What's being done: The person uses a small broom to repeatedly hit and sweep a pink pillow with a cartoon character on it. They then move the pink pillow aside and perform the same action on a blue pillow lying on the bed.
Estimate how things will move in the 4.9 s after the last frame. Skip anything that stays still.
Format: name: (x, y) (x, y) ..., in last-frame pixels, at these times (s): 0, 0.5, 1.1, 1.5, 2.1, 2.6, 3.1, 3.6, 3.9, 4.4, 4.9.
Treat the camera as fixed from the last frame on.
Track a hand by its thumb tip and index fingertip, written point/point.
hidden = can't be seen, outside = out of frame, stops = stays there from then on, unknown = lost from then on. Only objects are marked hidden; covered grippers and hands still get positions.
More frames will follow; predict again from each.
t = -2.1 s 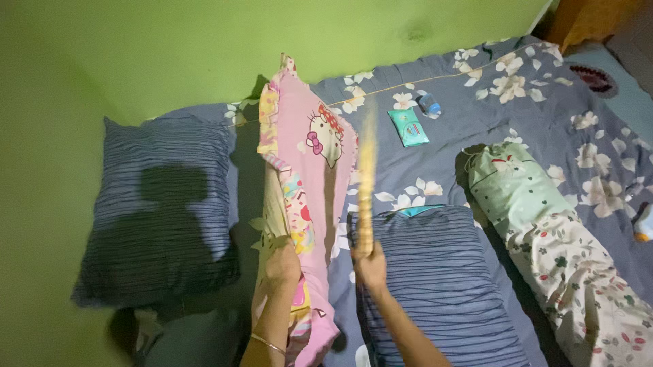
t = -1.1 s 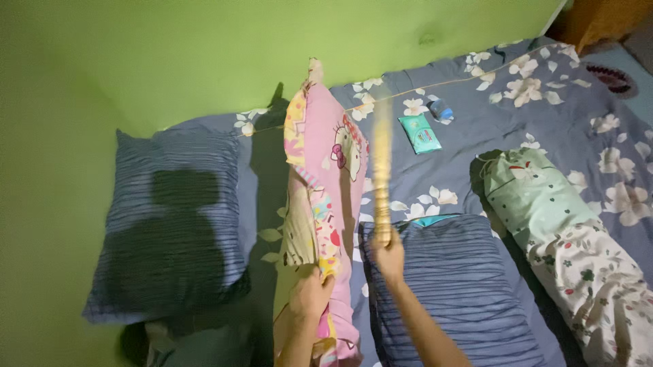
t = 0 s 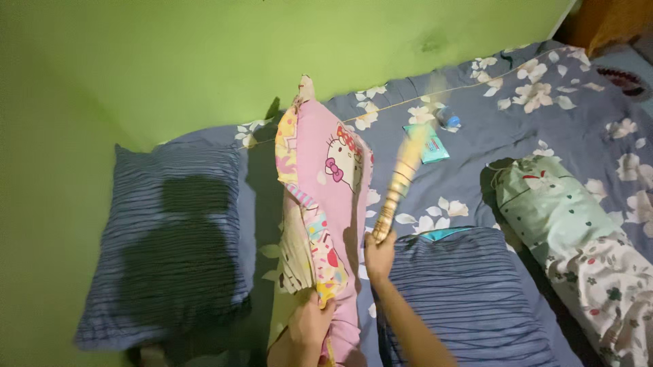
pink Hello Kitty pillow: (323, 229) (321, 229) (314, 230) (311, 230) (309, 233) (312, 233) stops
small stick broom: (404, 173) (433, 185) (355, 224) (354, 235) (358, 250) (364, 255) (394, 224) (375, 213) (317, 212) (323, 179) (347, 187)
left hand: (332, 300)/(317, 299) (323, 297)/(309, 298) (323, 295)/(308, 296) (321, 295)/(305, 297) (314, 295)/(299, 295) (313, 294)/(298, 295) (312, 295)/(296, 295) (313, 294)/(298, 294) (322, 297)/(307, 300) (337, 299)/(322, 298) (332, 299)/(317, 301)
right hand: (369, 235)/(383, 230) (376, 245)/(383, 245) (353, 282)/(359, 275) (354, 288)/(358, 286) (357, 321)/(365, 313) (357, 324)/(362, 313) (372, 296)/(379, 289) (363, 286)/(370, 271) (338, 274)/(352, 261) (340, 240)/(348, 229) (355, 248)/(358, 236)

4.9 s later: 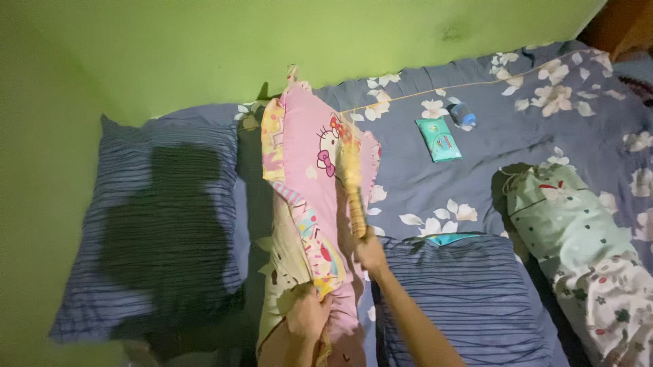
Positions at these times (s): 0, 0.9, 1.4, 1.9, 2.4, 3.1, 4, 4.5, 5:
pink Hello Kitty pillow: (316, 226) (317, 224) (314, 224) (310, 231) (283, 254) (266, 256) (264, 256) (283, 249) (325, 235)
small stick broom: (352, 178) (369, 220) (383, 238) (406, 245) (292, 269) (334, 247) (325, 280) (348, 297) (436, 136)
left hand: (331, 296)/(316, 297) (333, 293)/(319, 293) (330, 291)/(316, 293) (305, 290)/(287, 288) (236, 339)/(215, 326) (219, 340)/(217, 346) (226, 360)/(218, 364) (246, 314)/(246, 316) (310, 306)/(316, 296)
right hand: (357, 243)/(361, 231) (365, 270)/(366, 275) (369, 308)/(376, 304) (378, 331)/(384, 321) (335, 359)/(340, 338) outside/(337, 353) (352, 360)/(361, 350) (334, 366)/(324, 361) (429, 236)/(445, 225)

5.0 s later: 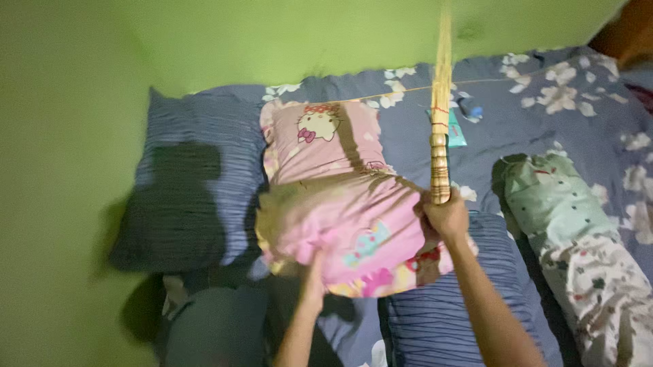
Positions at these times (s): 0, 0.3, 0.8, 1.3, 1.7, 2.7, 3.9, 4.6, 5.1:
pink Hello Kitty pillow: (337, 199) (353, 213) (351, 209) (353, 211) (356, 215) (351, 220) (360, 228) (356, 225) (357, 223)
small stick broom: (441, 117) (450, 162) (412, 242) (414, 239) (408, 235) (453, 235) (353, 304) (457, 256) (495, 235)
left hand: (319, 254)/(324, 251) (382, 296)/(373, 293) (370, 296)/(358, 287) (378, 305)/(361, 290) (374, 303)/(359, 306) (323, 299)/(325, 319) (327, 323)/(324, 334) stops
right hand: (426, 204)/(441, 196) (466, 234)/(482, 226) (438, 329)/(447, 322) (413, 318)/(435, 311) (421, 316)/(437, 306) (465, 326)/(482, 316) outside/(423, 357) (451, 354)/(469, 344) (458, 333)/(480, 330)

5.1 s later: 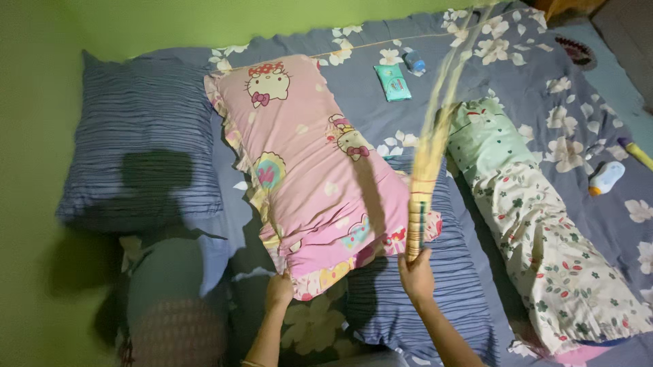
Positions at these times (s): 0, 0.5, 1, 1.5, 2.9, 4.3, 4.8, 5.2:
pink Hello Kitty pillow: (311, 178) (312, 181) (311, 181) (311, 174) (310, 179) (300, 148) (253, 166) (237, 179)
small stick broom: (425, 173) (367, 209) (331, 204) (303, 211) (382, 201) (355, 100) (184, 167) (274, 142)
left hand: (287, 270)/(287, 282) (288, 270)/(287, 283) (290, 272)/(290, 284) (290, 270)/(291, 282) (299, 274)/(299, 281) (348, 243)/(327, 223) (236, 217)/(225, 191) (257, 239)/(243, 214)
right hand: (398, 258)/(415, 254) (382, 278)/(396, 271) (354, 260)/(370, 253) (347, 269)/(343, 255) (392, 274)/(406, 267) (324, 190)/(333, 175) (297, 263)/(278, 243) (303, 232)/(299, 217)

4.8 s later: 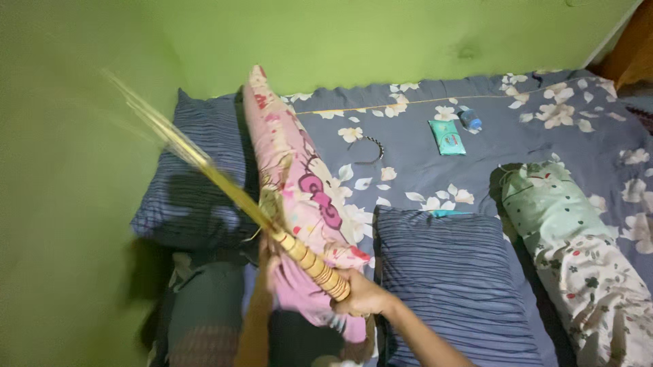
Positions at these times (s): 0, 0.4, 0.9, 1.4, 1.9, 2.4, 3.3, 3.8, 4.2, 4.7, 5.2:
pink Hello Kitty pillow: (304, 209) (287, 219) (275, 231) (281, 207) (291, 218) (295, 224) (289, 223) stops
small stick broom: (245, 204) (325, 187) (344, 262) (372, 204) (385, 197) (307, 274) (346, 270) (337, 266) (338, 265) (305, 303) (346, 305)
left hand: (283, 257)/(275, 229) (298, 280)/(287, 254) (236, 301)/(226, 290) (301, 261)/(298, 254) (283, 297)/(282, 294) (282, 294)/(283, 300) (276, 297)/(276, 303) (276, 300)/(276, 305) (276, 301)/(276, 306) (275, 301)/(276, 304) (282, 291)/(283, 293)
right hand: (337, 313)/(320, 289) (344, 280)/(341, 263) (340, 322)/(342, 317) (352, 266)/(357, 267) (391, 261)/(394, 257) (356, 337)/(361, 317) (363, 331)/(363, 326) (349, 325)/(356, 319) (351, 319)/(361, 305) (353, 365)/(354, 342) outside/(386, 358)

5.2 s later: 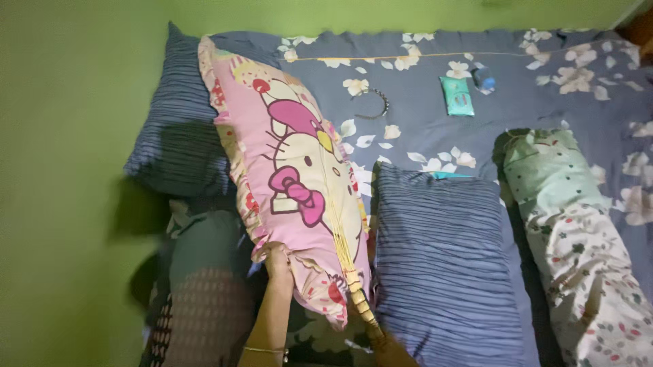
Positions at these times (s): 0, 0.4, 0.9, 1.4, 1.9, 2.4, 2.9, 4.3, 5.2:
small stick broom: (347, 265) (412, 247) (403, 173) (324, 170) (329, 182) (334, 195) (337, 199) (351, 104) (320, 113)
left hand: (286, 247)/(286, 249) (285, 247)/(285, 248) (282, 248)/(281, 249) (283, 257)/(280, 255) (284, 259)/(281, 261) (263, 214)/(237, 214) (258, 206)/(253, 208) (304, 247)/(295, 246) (280, 249)/(266, 242)
right hand: (379, 330)/(382, 316) (392, 311)/(399, 309) (359, 245)/(367, 236) (322, 239)/(335, 227) (335, 238)/(340, 234) (339, 254)/(343, 250) (342, 264)/(344, 266) (335, 203)/(354, 180) (320, 191)/(333, 173)

